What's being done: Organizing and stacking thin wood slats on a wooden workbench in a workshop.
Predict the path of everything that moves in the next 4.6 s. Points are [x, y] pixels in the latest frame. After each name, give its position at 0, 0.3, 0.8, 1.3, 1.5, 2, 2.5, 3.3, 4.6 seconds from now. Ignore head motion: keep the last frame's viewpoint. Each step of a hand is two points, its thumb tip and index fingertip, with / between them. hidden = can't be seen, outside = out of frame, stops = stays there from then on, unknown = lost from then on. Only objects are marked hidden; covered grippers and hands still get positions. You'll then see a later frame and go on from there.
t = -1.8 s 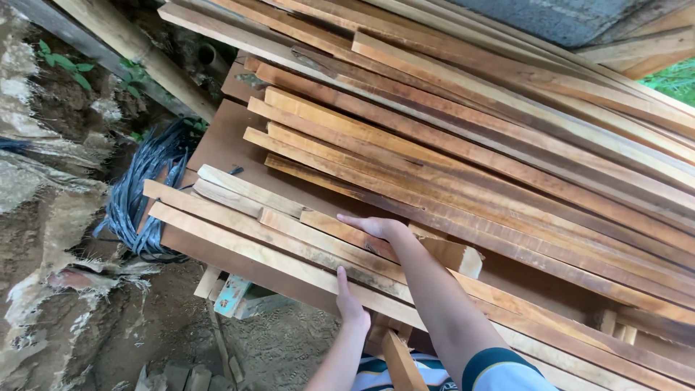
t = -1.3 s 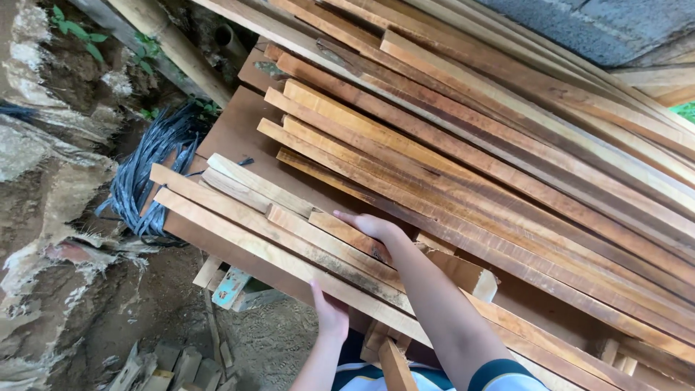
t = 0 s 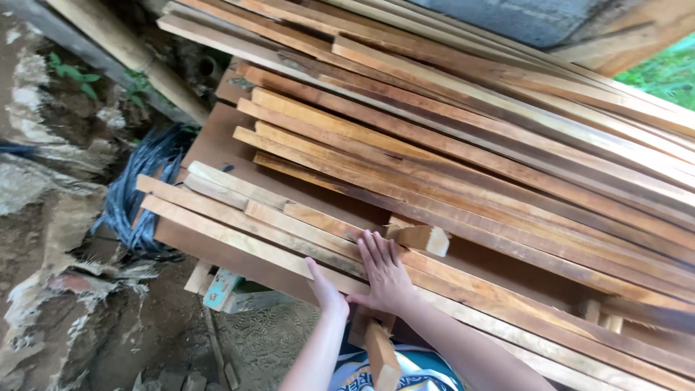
bundle of thin wood slats: [478, 306] [473, 308] [474, 316] [482, 314] [485, 315] [486, 307] [482, 309] [488, 309] [498, 316]
left hand: [305, 243]/[306, 265] [307, 241]/[311, 263] [373, 295]/[384, 276] [401, 284]/[403, 286] [392, 270]/[403, 268] [401, 279]/[398, 284] [397, 276]/[394, 280] [446, 313]/[426, 318] [572, 316]/[527, 304]
right hand: [346, 306]/[361, 241] [367, 309]/[359, 247] [439, 305]/[434, 302] [581, 365]/[541, 360] [589, 363]/[544, 354] [597, 356]/[553, 337] [590, 356]/[552, 342] [579, 349]/[541, 343] [598, 370]/[549, 347]

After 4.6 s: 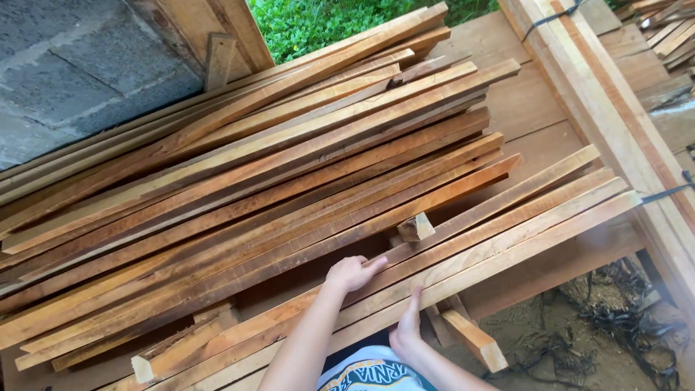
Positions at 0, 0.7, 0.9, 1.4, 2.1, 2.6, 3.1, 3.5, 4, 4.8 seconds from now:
bundle of thin wood slats: [339, 308] [344, 306] [344, 307] [326, 317] [326, 313] [319, 319] [320, 309] [323, 321] [321, 311] [289, 334]
left hand: [384, 261]/[365, 269] [388, 254]/[380, 266] [387, 257]/[375, 258] [299, 365]/[283, 323] [302, 358]/[288, 319] [305, 351]/[295, 316] [286, 354]/[313, 357] [284, 351]/[303, 342] [304, 367]/[309, 359] outside/[184, 384]
right hand: [424, 288]/[402, 288] [439, 291]/[415, 288] [439, 292]/[419, 289] [362, 345]/[367, 337] [346, 334]/[309, 300] [327, 352]/[311, 301] [301, 310]/[305, 273] [281, 318]/[317, 289] [281, 292]/[303, 273] [139, 385]/[192, 352]

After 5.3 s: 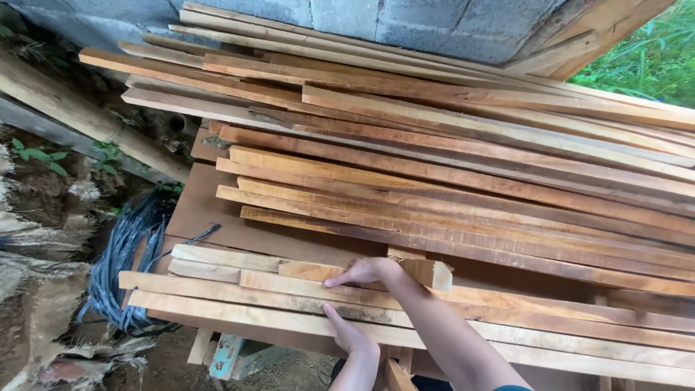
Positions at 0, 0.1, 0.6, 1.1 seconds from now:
left hand: [323, 308]/[343, 306] [325, 306]/[345, 307] [334, 301]/[346, 303] [316, 315]/[317, 314]
right hand: [329, 285]/[342, 280] [330, 283]/[346, 277] [343, 301]/[354, 259] [331, 288]/[332, 253]

